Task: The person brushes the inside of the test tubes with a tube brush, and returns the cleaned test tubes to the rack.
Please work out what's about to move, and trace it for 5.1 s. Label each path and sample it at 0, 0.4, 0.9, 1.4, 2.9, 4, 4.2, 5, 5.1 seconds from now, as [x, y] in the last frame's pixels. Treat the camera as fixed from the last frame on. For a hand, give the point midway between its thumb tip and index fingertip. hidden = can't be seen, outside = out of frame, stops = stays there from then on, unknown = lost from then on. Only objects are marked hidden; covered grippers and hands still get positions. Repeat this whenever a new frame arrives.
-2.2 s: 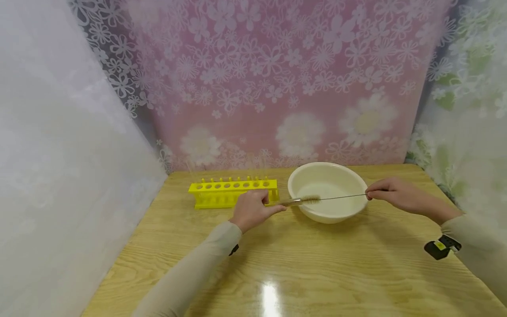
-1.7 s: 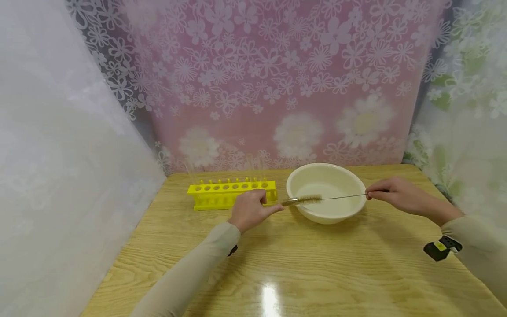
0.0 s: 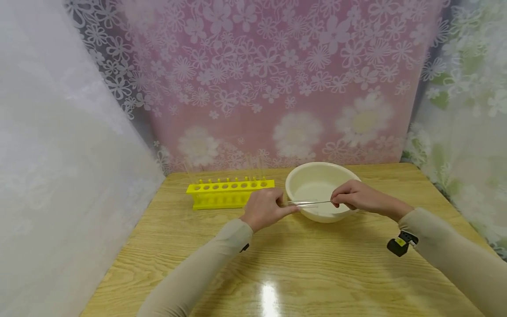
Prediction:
wire test tube brush: [294, 204] [322, 197] [364, 183] [360, 184] [354, 191] stops
clear glass test tube: [280, 204] [267, 204] [259, 203] [268, 198] [274, 190] [224, 159] [225, 157] [232, 159] [232, 160]
left hand: [292, 208] [279, 207] [273, 204] [283, 200] [290, 192] [242, 162] [241, 160] [248, 168] [249, 170]
right hand: [340, 202] [369, 192] [409, 178] [408, 179] [400, 181] [397, 181] stops

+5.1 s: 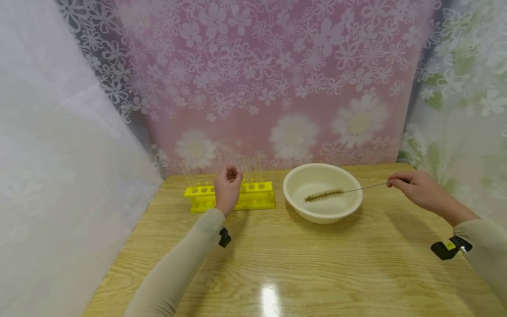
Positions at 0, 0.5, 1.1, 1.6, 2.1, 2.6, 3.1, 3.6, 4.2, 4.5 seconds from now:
wire test tube brush: [348, 191] [347, 191] [339, 188] [333, 192] [331, 194] [332, 195] [334, 193] [340, 191] [343, 189] [344, 188]
clear glass test tube: [229, 162] [231, 171] stops
clear glass test tube: [187, 177] [187, 177] [187, 177] [187, 177] [187, 177] [187, 177] [187, 177] [186, 174] [182, 163] [193, 164]
left hand: [246, 172] [247, 178] [247, 179] [237, 185] [222, 191] [201, 188] [196, 178] [198, 175] [195, 162] [205, 162]
right hand: [391, 180] [389, 180] [378, 179] [370, 184] [367, 190] [369, 189] [375, 188] [382, 186] [385, 184] [386, 184]

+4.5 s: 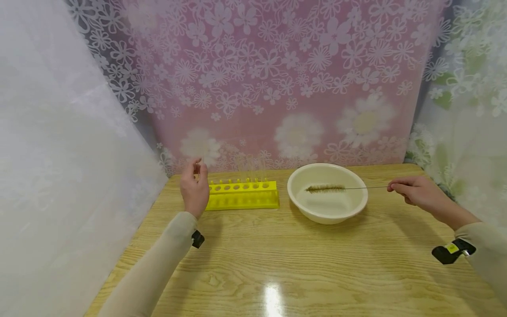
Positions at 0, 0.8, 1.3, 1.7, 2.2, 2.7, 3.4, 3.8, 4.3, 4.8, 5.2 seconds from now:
wire test tube brush: [349, 188] [350, 186] [350, 183] [347, 182] [342, 183] [325, 189] [297, 196] [287, 198] stops
clear glass test tube: [197, 163] [249, 185] [265, 195] [271, 197] [269, 197] [276, 198] [280, 199] stops
left hand: [210, 161] [263, 186] [281, 196] [284, 198] [285, 197] [290, 198] [296, 201] stops
right hand: [393, 185] [396, 181] [396, 175] [393, 173] [387, 174] [367, 178] [338, 186] [325, 190] [331, 190] [337, 189] [333, 198]

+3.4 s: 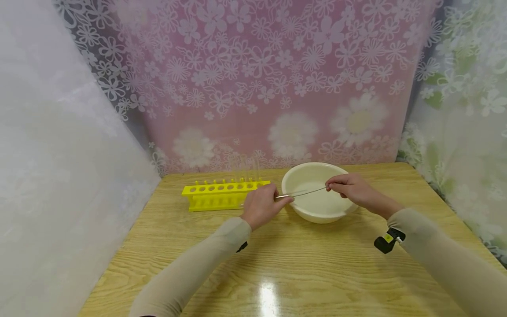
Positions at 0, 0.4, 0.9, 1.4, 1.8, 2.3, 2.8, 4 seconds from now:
wire test tube brush: [292, 195] [282, 198] stops
right hand: [332, 185] [320, 190] [325, 189] [331, 189] [327, 197] [325, 196] [326, 200] [328, 201]

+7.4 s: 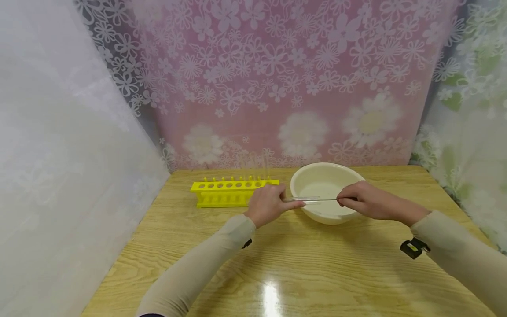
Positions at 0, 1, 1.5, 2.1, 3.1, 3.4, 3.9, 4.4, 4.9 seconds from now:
wire test tube brush: [298, 200] [314, 196] [290, 198] [295, 199] [334, 189] [313, 193] [285, 198] [293, 199] [330, 189]
clear glass test tube: [284, 200] [278, 199] [285, 198] [286, 199] [269, 198] [276, 197] [280, 198] [282, 200] [264, 199]
left hand: [295, 204] [291, 204] [300, 203] [301, 204] [283, 201] [290, 202] [295, 202] [295, 204] [278, 202]
right hand: [345, 203] [360, 194] [333, 199] [338, 201] [379, 185] [357, 191] [327, 198] [337, 199] [376, 185]

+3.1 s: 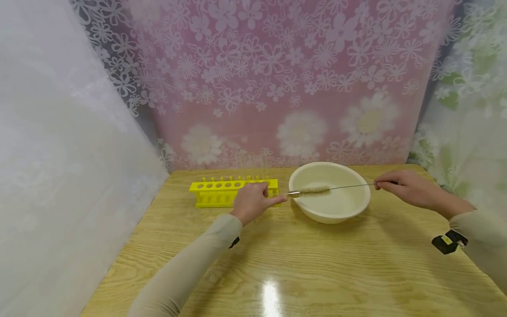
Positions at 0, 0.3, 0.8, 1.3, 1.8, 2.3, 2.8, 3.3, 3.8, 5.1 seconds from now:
wire test tube brush: [332, 188] [311, 193] [284, 198] [291, 199] [328, 189] [314, 192] [283, 197] [289, 197] [298, 196] [374, 181]
clear glass test tube: [268, 197] [274, 197] [278, 198] [281, 199] [262, 198] [275, 198] [278, 197] [280, 198] [287, 196] [278, 192]
left hand: [281, 201] [288, 202] [294, 202] [293, 204] [277, 201] [287, 202] [293, 202] [294, 202] [300, 201] [292, 196]
right hand: [377, 184] [355, 190] [325, 197] [335, 198] [373, 184] [358, 188] [325, 197] [331, 195] [343, 194] [426, 178]

